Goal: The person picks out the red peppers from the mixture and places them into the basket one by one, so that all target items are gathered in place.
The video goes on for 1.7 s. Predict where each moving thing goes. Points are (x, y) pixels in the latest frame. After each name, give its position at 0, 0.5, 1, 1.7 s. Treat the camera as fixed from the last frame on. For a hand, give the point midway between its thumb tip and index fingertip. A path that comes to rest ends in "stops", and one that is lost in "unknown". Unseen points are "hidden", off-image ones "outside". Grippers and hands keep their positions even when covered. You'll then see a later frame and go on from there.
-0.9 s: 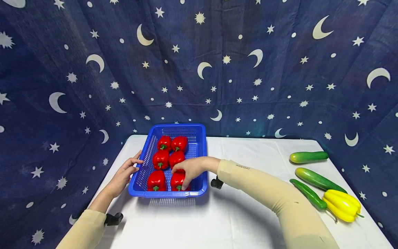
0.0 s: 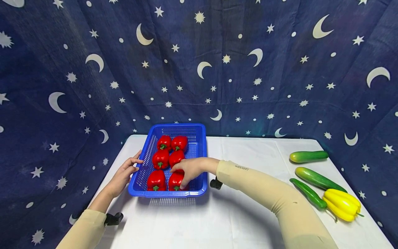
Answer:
right hand: (176, 181) (177, 178) (182, 165) (232, 146)

